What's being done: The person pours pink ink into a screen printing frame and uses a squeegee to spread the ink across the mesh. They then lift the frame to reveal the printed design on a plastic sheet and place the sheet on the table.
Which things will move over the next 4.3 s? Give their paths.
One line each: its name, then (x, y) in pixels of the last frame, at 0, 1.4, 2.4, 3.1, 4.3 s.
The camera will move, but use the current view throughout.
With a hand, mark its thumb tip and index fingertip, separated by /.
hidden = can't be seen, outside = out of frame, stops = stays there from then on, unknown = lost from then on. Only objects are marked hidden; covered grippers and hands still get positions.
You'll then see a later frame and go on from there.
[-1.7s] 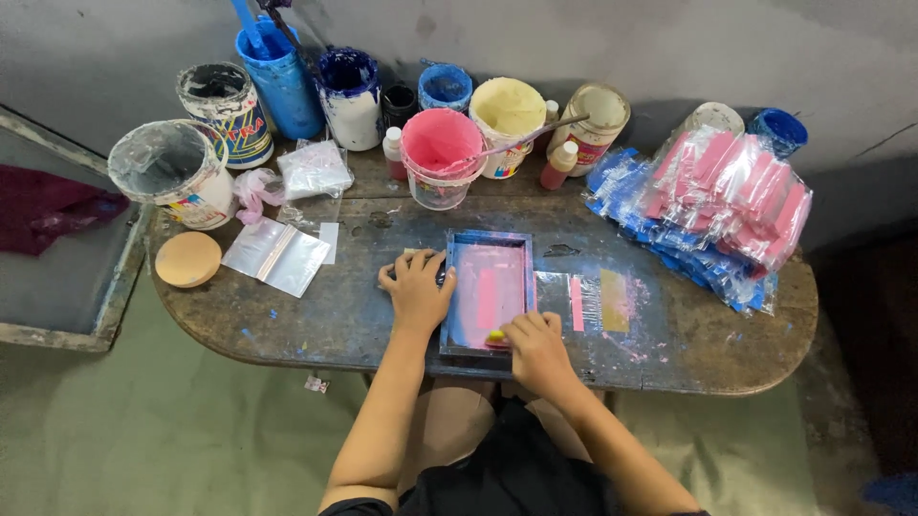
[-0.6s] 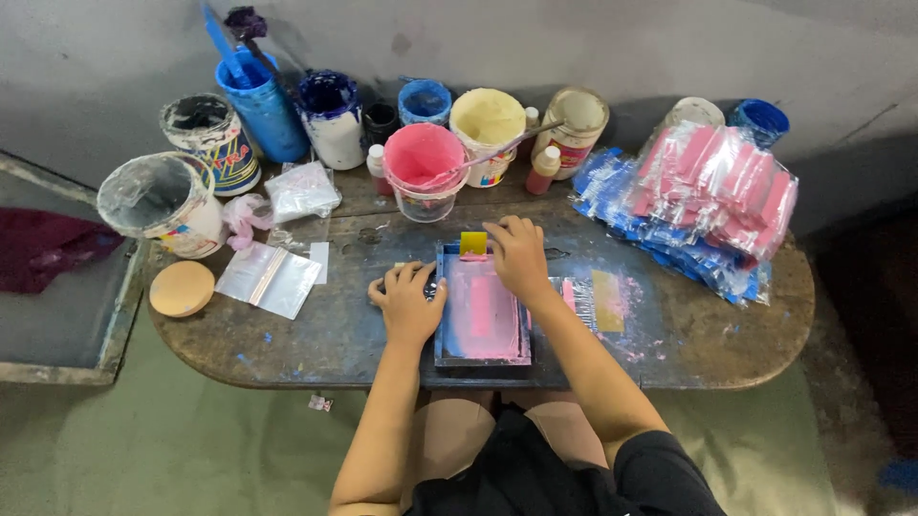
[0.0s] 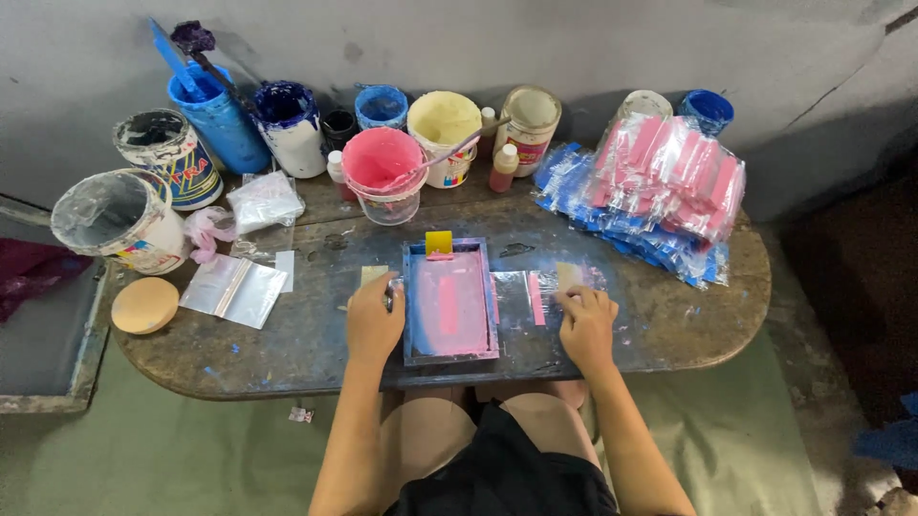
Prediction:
blue screen printing frame: (450, 301) (413, 292) (440, 301) stops
small yellow squeegee: (439, 244) (439, 244) (439, 244) (439, 244) (413, 321)
plastic sheet with pink stripes: (516, 298) (496, 297) (518, 291) (506, 291) (506, 291)
left hand: (398, 285)/(395, 275) (370, 307)/(361, 292) (401, 312)/(389, 299) stops
right hand: (567, 306)/(556, 303) (584, 308)/(574, 294) (582, 300)/(583, 283) (491, 270)/(476, 249) (462, 322)/(457, 322)

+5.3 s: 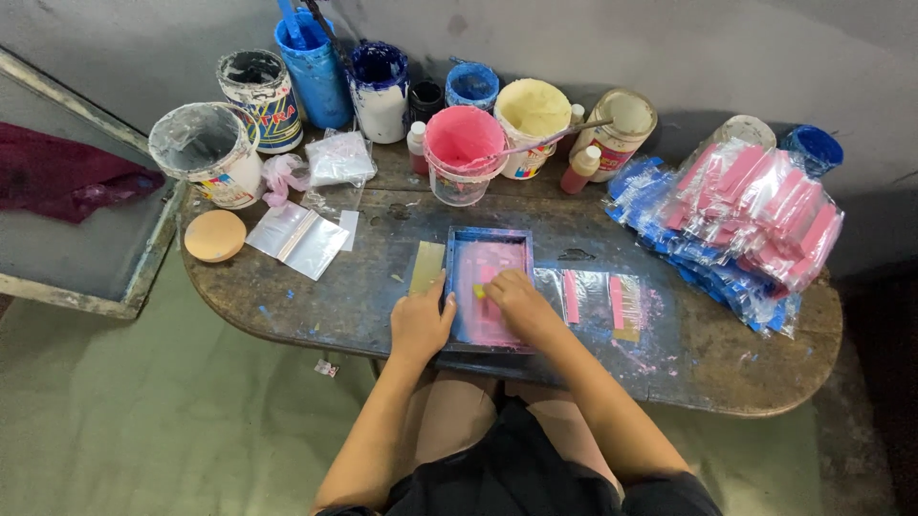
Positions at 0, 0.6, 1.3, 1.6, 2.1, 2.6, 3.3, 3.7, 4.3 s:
small yellow squeegee: (482, 291) (499, 278) (490, 338) (483, 254) (479, 322) (491, 247) (496, 300) (490, 244) (494, 236)
right hand: (498, 299)/(487, 297) (510, 284)/(500, 282) (512, 345)/(496, 337) (496, 261)/(486, 256) (501, 329)/(487, 324) (504, 254)/(493, 247) (512, 305)/(505, 308) (497, 235)/(496, 238) (612, 272)/(600, 265)

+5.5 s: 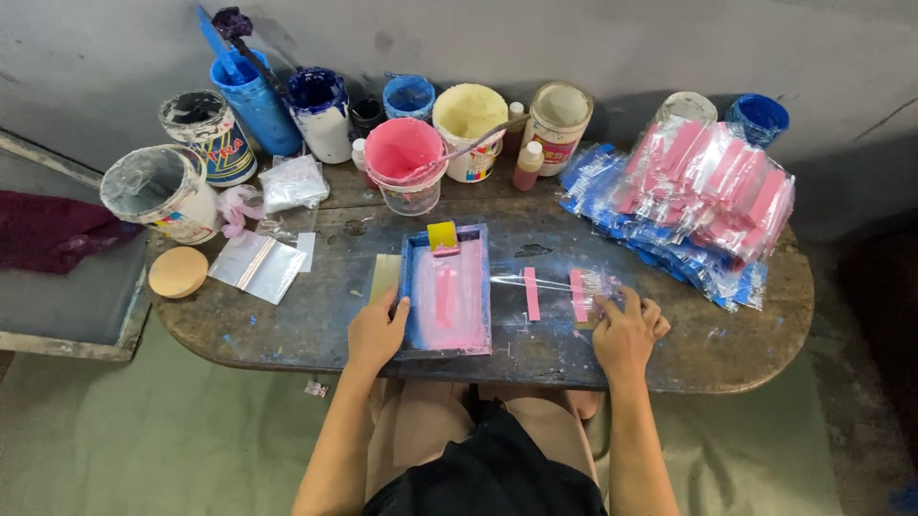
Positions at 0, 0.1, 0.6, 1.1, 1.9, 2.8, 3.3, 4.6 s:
blue screen printing frame: (446, 290) (442, 289) (367, 284) (357, 283) stops
plastic sheet with pink stripes: (534, 294) (531, 293) (517, 287) (520, 291) (557, 306) (555, 286) (628, 259) (785, 160)
left hand: (407, 297)/(397, 287) (404, 298)/(395, 286) (329, 292)/(320, 276) (395, 327)/(394, 308) (552, 337)/(542, 292) (517, 322)/(531, 272) (550, 302)/(578, 253) (635, 186)/(648, 167)
right hand: (614, 318)/(598, 305) (614, 316)/(599, 305) (610, 311)/(605, 304) (620, 303)/(613, 302) (641, 331)/(636, 330) (512, 339)/(510, 306) (600, 305)/(624, 267) (765, 269)/(795, 245)

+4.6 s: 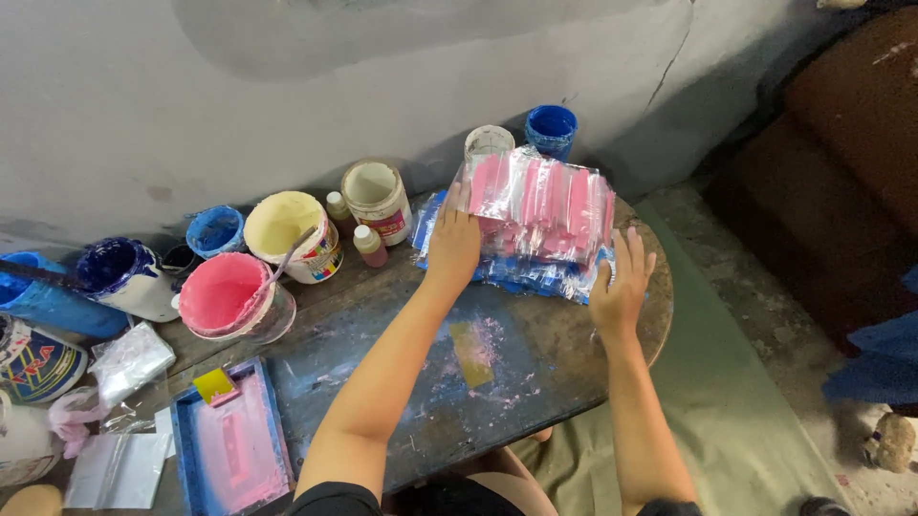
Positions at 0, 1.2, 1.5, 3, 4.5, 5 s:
plastic sheet with pink stripes: (534, 195) (465, 227) stops
clear plastic sheet: hidden hidden hidden (118, 483) (349, 462) (375, 487)
left hand: (470, 226)/(472, 205) (314, 403)/(315, 371) (181, 456)/(176, 431) (124, 483)/(115, 470) (296, 443)/(294, 435) (350, 504)/(364, 496)
right hand: (604, 261)/(615, 232) (395, 386)/(380, 374) (284, 436)/(263, 437) (135, 471)/(128, 483) (365, 407)/(370, 380) (353, 495)/(341, 457)

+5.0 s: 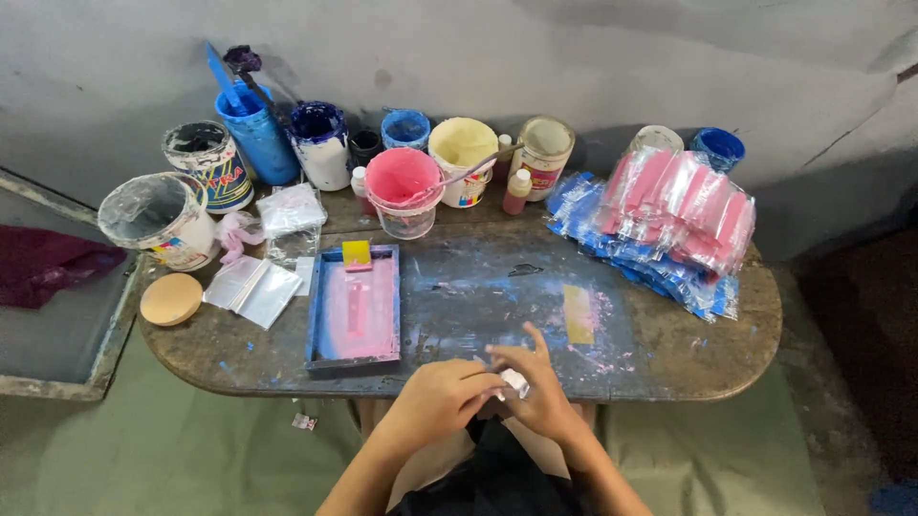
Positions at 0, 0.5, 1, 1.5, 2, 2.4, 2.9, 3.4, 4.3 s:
clear plastic sheet: (511, 384) (491, 344) (492, 329) (493, 316) (483, 310) stops
left hand: (486, 389)/(499, 388) (421, 330)/(420, 322) (483, 358)/(468, 325) (474, 348)/(464, 312) (449, 345)/(433, 313) (466, 345)/(451, 314) (454, 339)/(444, 312) (441, 338)/(440, 310) (439, 337)/(423, 304)
right hand: (492, 383)/(486, 351) (557, 341)/(552, 337) (539, 310)/(538, 306) (570, 321)/(568, 307) (543, 334)/(542, 320) (542, 331)/(542, 313) (546, 331)/(548, 314) (547, 329)/(550, 312) (551, 329)/(562, 305)

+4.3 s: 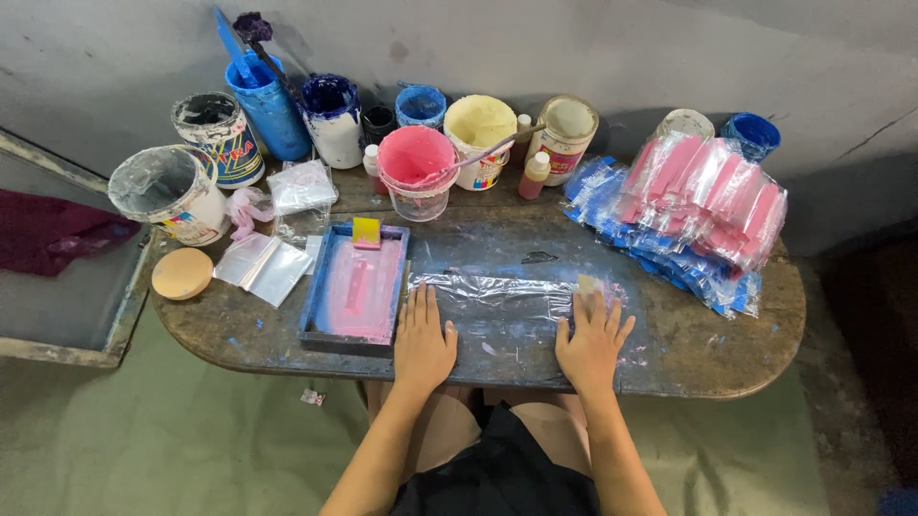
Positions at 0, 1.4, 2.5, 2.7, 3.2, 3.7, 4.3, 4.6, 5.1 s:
left hand: (448, 325)/(432, 290) (446, 327)/(429, 291) (447, 326)/(431, 289) (447, 322)/(430, 286) (557, 326)/(543, 275) (513, 301)/(487, 261) (473, 291)/(440, 260) (470, 291)/(443, 261) (462, 285)/(446, 259)
right hand: (562, 321)/(574, 297) (479, 283)/(496, 245) (564, 287)/(588, 253) (564, 290)/(587, 258) (566, 293)/(589, 258) (566, 294)/(593, 257) (576, 292)/(598, 258) (582, 293)/(603, 260) (600, 286)/(613, 265)

